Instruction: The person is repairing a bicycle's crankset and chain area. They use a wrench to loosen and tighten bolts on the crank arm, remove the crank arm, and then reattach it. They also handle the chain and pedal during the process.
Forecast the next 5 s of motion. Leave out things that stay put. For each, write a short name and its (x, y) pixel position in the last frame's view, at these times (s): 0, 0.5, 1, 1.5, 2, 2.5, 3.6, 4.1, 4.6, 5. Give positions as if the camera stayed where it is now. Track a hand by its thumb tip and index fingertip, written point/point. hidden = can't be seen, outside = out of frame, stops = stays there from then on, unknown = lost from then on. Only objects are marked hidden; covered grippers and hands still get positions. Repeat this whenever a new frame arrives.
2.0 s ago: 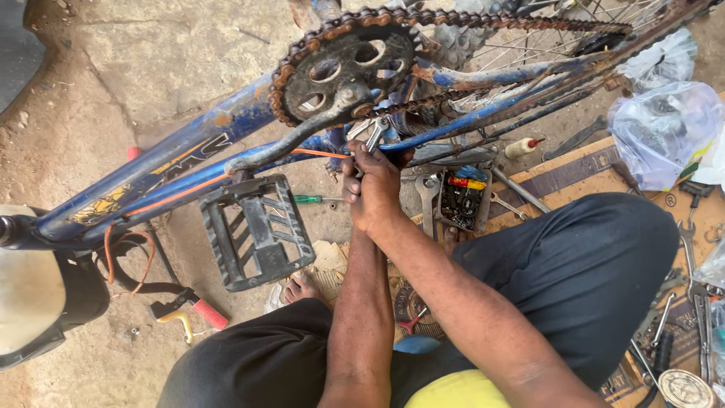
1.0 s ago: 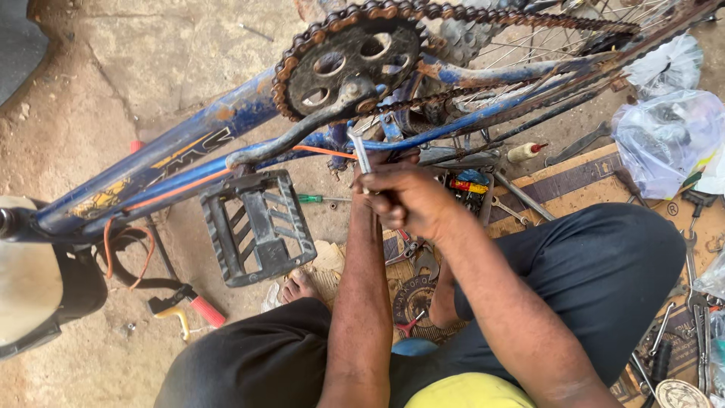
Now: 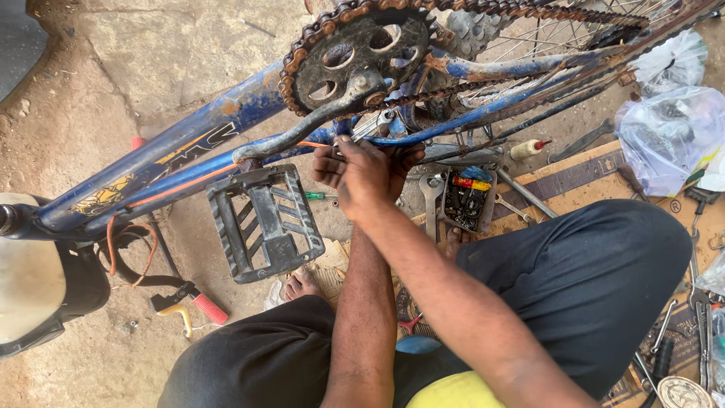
small silver wrench: (365, 130) (373, 131) (368, 121) (376, 126) (377, 135) (369, 132) (386, 133) (393, 138) (397, 189) (388, 165)
rusty blue bicycle: (341, 122) (341, 116) (342, 112) (336, 111) (339, 115) (335, 117) (334, 114) (331, 119) (328, 109) (322, 114)
left hand: (366, 165)/(365, 151) (366, 174)/(362, 161) (362, 152)/(368, 144) (386, 147)/(392, 146) (385, 157)/(403, 145) (384, 152)/(394, 143) (378, 147)/(385, 147) (381, 148)/(380, 150) (376, 150)/(376, 153) (378, 121)/(375, 110)
right hand: (344, 137)/(334, 144) (358, 151)/(348, 152) (348, 133)/(343, 136) (359, 138)/(358, 143) (364, 155)/(355, 161) (348, 143)/(345, 150) (377, 153)/(375, 162) (387, 152)/(384, 162) (400, 210)/(393, 209) (392, 151)/(390, 145)

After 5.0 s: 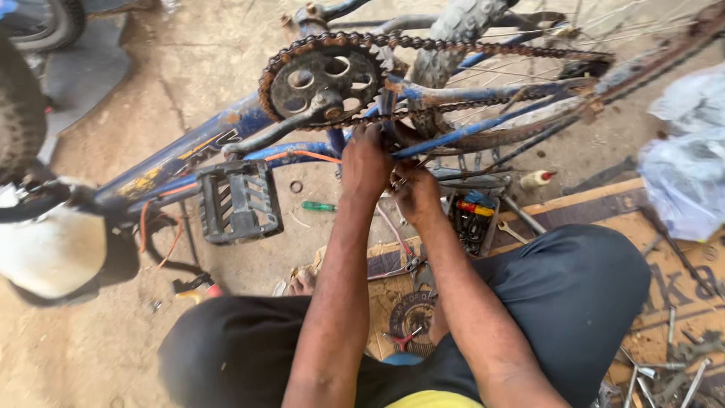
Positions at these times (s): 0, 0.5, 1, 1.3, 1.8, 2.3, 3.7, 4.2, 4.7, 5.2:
small silver wrench: (397, 181) (386, 186) (398, 178) (404, 173) (408, 170) (405, 170) (404, 170) (403, 170) (405, 169) (399, 174)
right hand: (401, 169)/(400, 163) (387, 167)/(389, 166) (386, 168)/(388, 165) (385, 170)/(390, 169) (384, 168)/(388, 167) (382, 165)/(386, 163) stops

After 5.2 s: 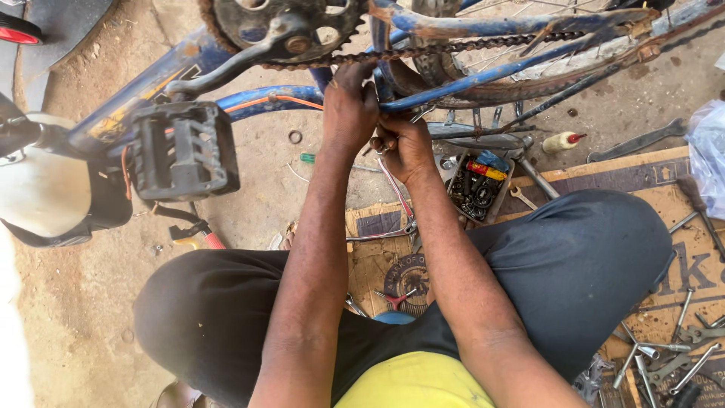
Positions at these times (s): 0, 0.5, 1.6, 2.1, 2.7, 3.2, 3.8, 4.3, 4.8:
small silver wrench: (402, 127) hidden (395, 161) (423, 166) stops
yellow and red tube: (486, 171) (486, 171) (486, 171) (486, 171) (486, 171) (492, 182) (501, 196) (531, 220) (537, 211)
small blue packet: (492, 160) (492, 160) (492, 160) (492, 160) (492, 160) (505, 164) (529, 170) (540, 206) (578, 178)
left hand: (368, 81)/(373, 68) (356, 134)/(354, 128) (359, 140)/(360, 141) (411, 182)/(409, 179) (464, 162)/(461, 160) (461, 194)/(453, 189) (460, 203)/(451, 196) stops
right hand: (384, 113)/(385, 113) (388, 116)/(381, 117) (370, 153)/(363, 157) (417, 203)/(414, 194) (604, 204)/(596, 195) (495, 186)/(486, 170) (508, 204)/(505, 190) (524, 234)/(527, 224) (513, 215)/(514, 204)

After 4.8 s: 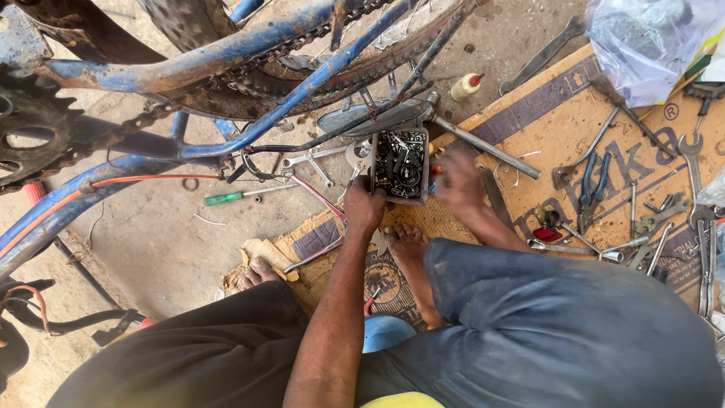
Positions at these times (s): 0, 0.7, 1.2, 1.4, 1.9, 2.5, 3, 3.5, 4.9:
left hand: (379, 192)/(370, 182) (368, 195)/(362, 184) (356, 195)/(353, 186) (354, 198)/(351, 192) (365, 176)/(367, 175) (376, 193)/(383, 185) (378, 183)/(381, 178) (379, 175)/(380, 176) (385, 182)/(385, 182)
right hand: (438, 178)/(435, 166) (394, 147)/(382, 130) (398, 147)/(388, 130) (397, 149)/(388, 131) (421, 149)/(420, 145) (398, 181)/(392, 148) (411, 218)/(401, 195) (405, 228)/(390, 194) (406, 180)/(403, 160)

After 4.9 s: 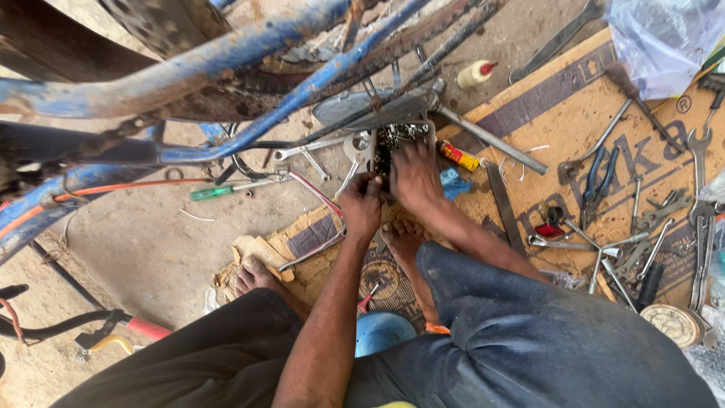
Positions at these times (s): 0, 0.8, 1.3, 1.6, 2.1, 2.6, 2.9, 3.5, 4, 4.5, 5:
right hand: (399, 173)/(394, 152) (404, 194)/(395, 165) (401, 173)/(396, 160) (406, 181)/(404, 166) (403, 188)/(406, 164) (405, 193)/(404, 170) (400, 167)/(388, 148) (404, 174)/(400, 158) (405, 179)/(400, 160) (406, 173)/(397, 160) (410, 142)/(403, 130)

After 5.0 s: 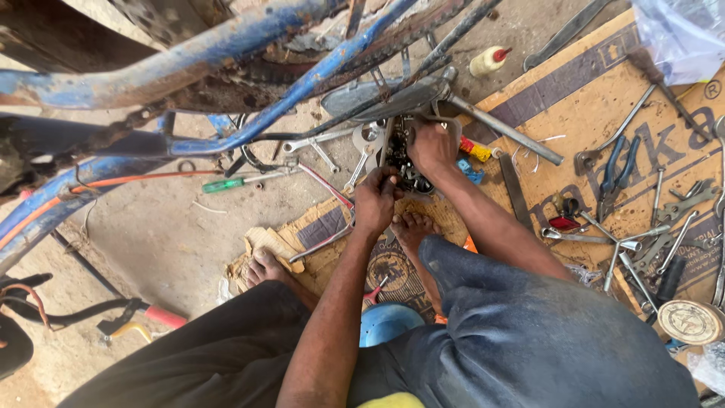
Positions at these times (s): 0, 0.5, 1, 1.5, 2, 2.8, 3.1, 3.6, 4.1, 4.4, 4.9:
right hand: (422, 134)/(415, 121) (437, 145)/(433, 138) (438, 177)/(426, 164) (433, 174)/(418, 158) (432, 170)/(419, 158) (426, 157)/(420, 163) (422, 156)/(417, 156) (439, 135)/(438, 131) (463, 153)/(456, 151) (459, 169)/(459, 164) (453, 155)/(448, 145)

